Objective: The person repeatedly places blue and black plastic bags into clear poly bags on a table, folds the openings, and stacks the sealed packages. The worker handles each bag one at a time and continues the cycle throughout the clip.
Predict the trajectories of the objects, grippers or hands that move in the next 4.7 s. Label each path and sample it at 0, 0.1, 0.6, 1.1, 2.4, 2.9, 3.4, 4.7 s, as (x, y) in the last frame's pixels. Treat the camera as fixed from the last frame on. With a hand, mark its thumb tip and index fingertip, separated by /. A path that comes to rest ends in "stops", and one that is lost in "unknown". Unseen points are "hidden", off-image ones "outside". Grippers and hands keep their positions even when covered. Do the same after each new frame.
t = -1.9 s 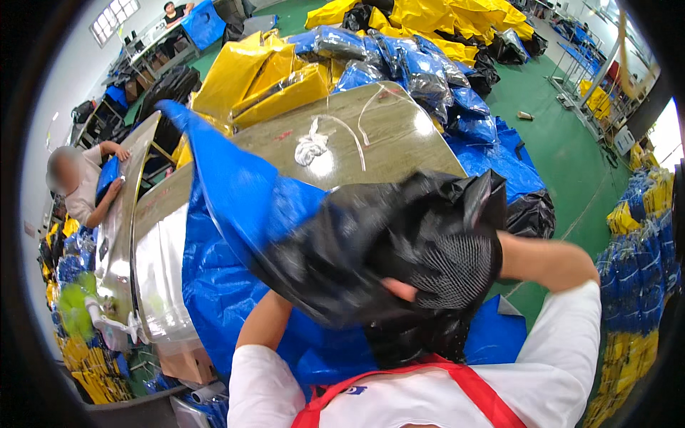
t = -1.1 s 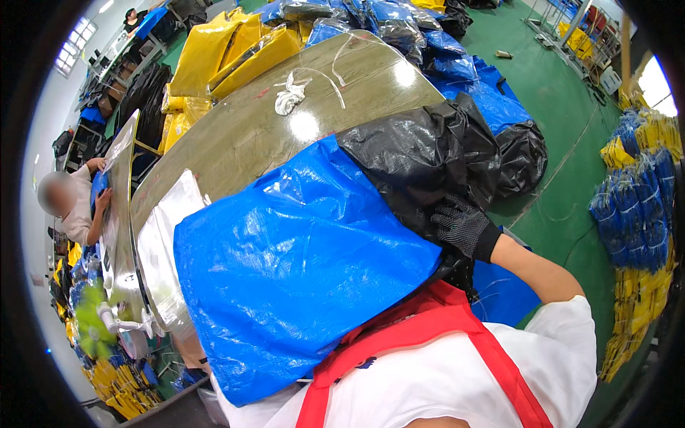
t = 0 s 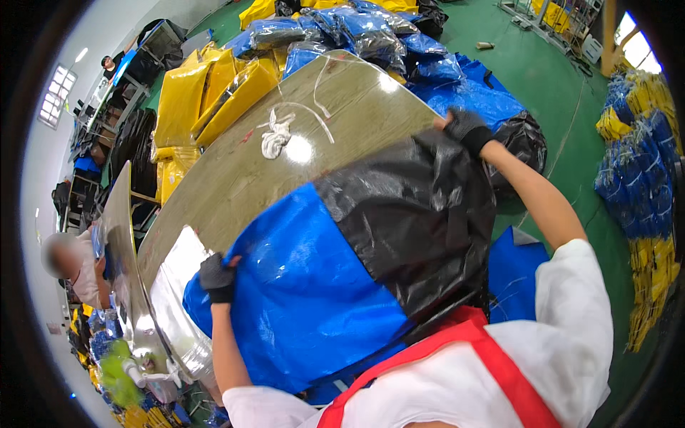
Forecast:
blue and black plastic bag: (348, 257) (345, 243) (357, 263) (351, 239) (335, 240) (339, 239) (281, 292) (358, 248)
left hand: (241, 254)/(223, 257) (238, 250)/(222, 254) (349, 270)/(337, 233) (371, 271)/(376, 243) (255, 274)/(242, 257) (385, 226)/(358, 192) (295, 267)/(283, 242) (361, 206)/(345, 178)
right hand: (427, 120)/(444, 116) (434, 99)/(448, 101) (454, 255)/(441, 224) (383, 183)/(388, 170) (394, 234)/(374, 197) (445, 186)/(463, 156) (318, 296)/(292, 271) (393, 256)/(383, 243)

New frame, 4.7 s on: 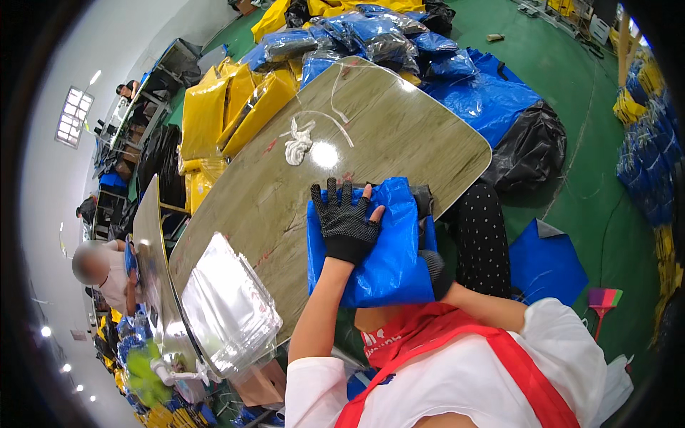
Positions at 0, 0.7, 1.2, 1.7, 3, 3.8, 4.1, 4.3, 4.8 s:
blue and black plastic bag: (380, 246) (397, 272) (384, 198) (401, 190) (390, 275) (376, 312) (369, 312) (364, 307) (393, 339)
clear poly bag: hidden hidden hidden hidden (299, 263) (338, 222) (342, 213) (342, 205) (345, 248)
left hand: (380, 207)/(365, 183) (364, 217)/(367, 205) (340, 272)/(339, 249) (299, 173)/(293, 173) (317, 284)/(320, 264) (336, 311)/(323, 292) (309, 251)/(299, 228) (313, 238)/(307, 226) (343, 283)/(334, 281)
right hand: (413, 252)/(403, 241) (443, 255)/(414, 241) (441, 230)/(432, 210) (443, 194)/(440, 188) (433, 275)/(427, 258) (392, 224)/(396, 228) (397, 253)/(399, 254) (404, 303)/(400, 283) (437, 342)/(429, 313)

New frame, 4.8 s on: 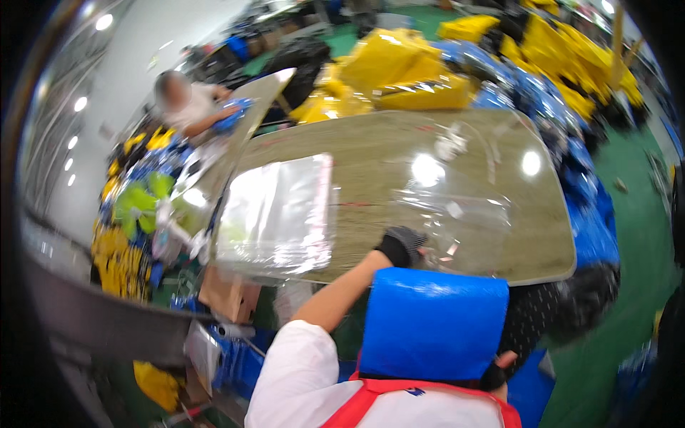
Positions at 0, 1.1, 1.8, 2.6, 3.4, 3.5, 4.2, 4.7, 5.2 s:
blue and black plastic bag: (433, 324) (529, 307) (490, 295) (451, 297) (443, 288) (442, 289) (449, 287) (443, 286) (432, 303)
clear poly bag: (449, 225) (480, 203) (487, 212) (444, 207) (437, 202) (437, 203) (452, 203) (456, 205) (435, 247)
left hand: (428, 250)/(418, 244) (479, 256)/(487, 234) (477, 257)/(486, 244) (438, 261)/(448, 245) (418, 269)/(419, 244) (419, 270)/(419, 244) (424, 267)/(424, 242) (417, 268)/(417, 246) (392, 285)/(389, 262)
right hand: (471, 348)/(475, 321) (567, 328)/(568, 316) (523, 309)/(525, 308) (483, 231)/(492, 230) (488, 238)/(480, 239) (493, 237)/(485, 239) (502, 271)/(499, 272) (491, 293)/(490, 289) (466, 317)/(470, 292)

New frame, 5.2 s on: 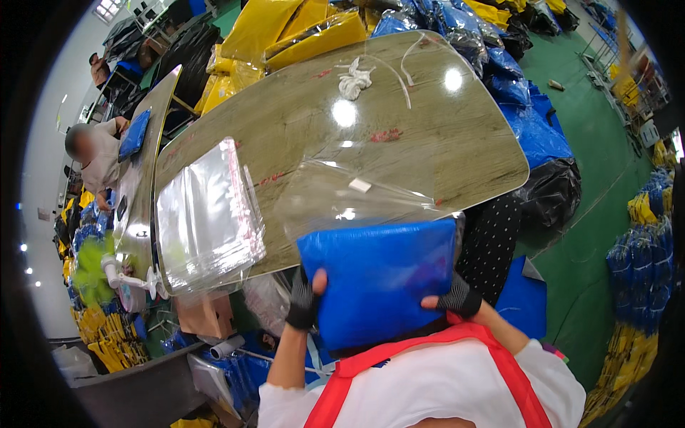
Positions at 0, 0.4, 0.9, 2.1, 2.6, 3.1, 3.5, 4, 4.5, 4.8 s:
blue and black plastic bag: (380, 284) (386, 276) (392, 304) (384, 329) (384, 341) (390, 324) (353, 231) (398, 222) (384, 107) (324, 323)
clear poly bag: (364, 219) (374, 232) (390, 275) (377, 316) (380, 327) (387, 312) (338, 217) (383, 219) (371, 99) (316, 325)
left hand: (329, 279)/(321, 250) (336, 286)/(333, 275) (347, 345)/(339, 301) (356, 377)/(345, 346) (327, 365)/(331, 327) (363, 363)/(359, 334) (379, 319)/(367, 299) (427, 280)/(452, 211) (454, 325)/(457, 299) (367, 368)/(337, 360)
right hand: (424, 290)/(421, 257) (438, 262)/(431, 256) (451, 296)/(440, 253) (431, 352)/(433, 314) (431, 366)/(422, 316) (436, 333)/(432, 301) (440, 316)/(437, 281) (430, 244)/(434, 206) (488, 191)/(485, 166) (426, 337)/(446, 302)

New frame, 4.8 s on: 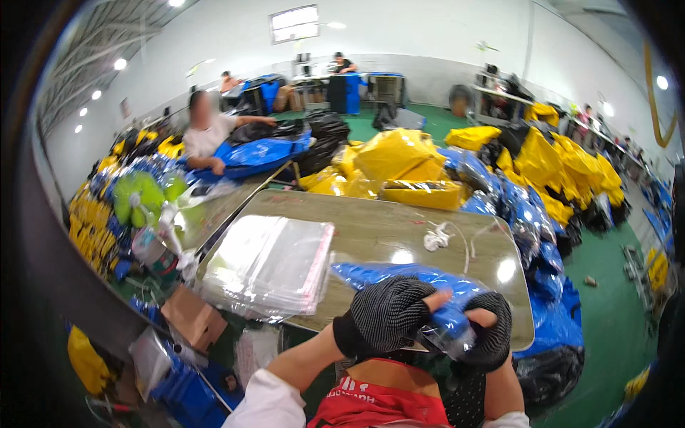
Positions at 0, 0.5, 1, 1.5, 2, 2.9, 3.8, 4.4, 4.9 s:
blue and black plastic bag: (428, 291) (411, 326) (425, 357) (425, 330) (420, 326) (437, 305) (443, 299) (434, 303) (436, 312)
clear poly bag: (423, 291) (413, 320) (430, 327) (426, 313) (420, 312) (436, 295) (443, 291) (433, 289) (437, 306)
left hand: (433, 330)/(447, 287) (366, 295)/(380, 289) (375, 241)/(395, 259) (397, 232)/(404, 242) (393, 248)/(401, 253) (399, 233)/(400, 236) (407, 234)/(404, 232) (385, 224)/(385, 228) (361, 293)/(372, 289)
right hand: (462, 337)/(485, 305) (488, 302)/(480, 301) (549, 280)/(538, 274) (411, 240)/(413, 239) (401, 243)/(403, 241) (413, 231)/(414, 228) (420, 226)/(421, 225) (474, 238)/(466, 242) (491, 306)/(483, 294)

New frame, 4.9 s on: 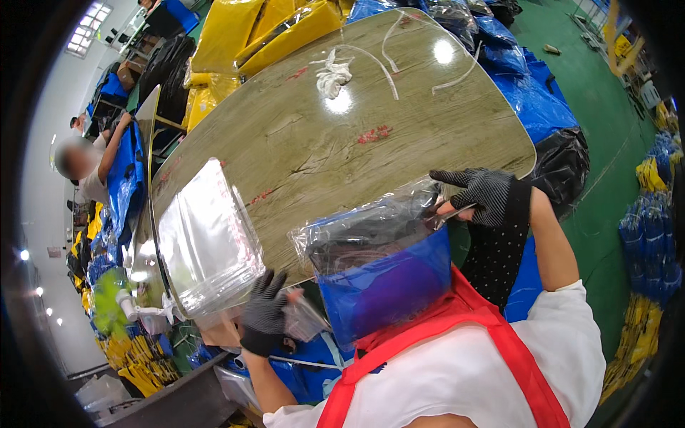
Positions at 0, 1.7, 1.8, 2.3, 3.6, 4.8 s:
blue and black plastic bag: hidden (459, 168) (443, 185) (418, 210) (356, 210) (397, 232)
left hand: (281, 300)/(288, 285) (263, 104)/(261, 109) (252, 118)/(251, 124) (236, 166)/(218, 150) (368, 177)/(349, 145) (359, 252)/(337, 216)
right hand: (461, 213)/(439, 200) (445, 356)/(425, 344) (436, 362)/(414, 344) (567, 161)/(571, 149) (470, 229)/(481, 222) (489, 187)/(491, 145)

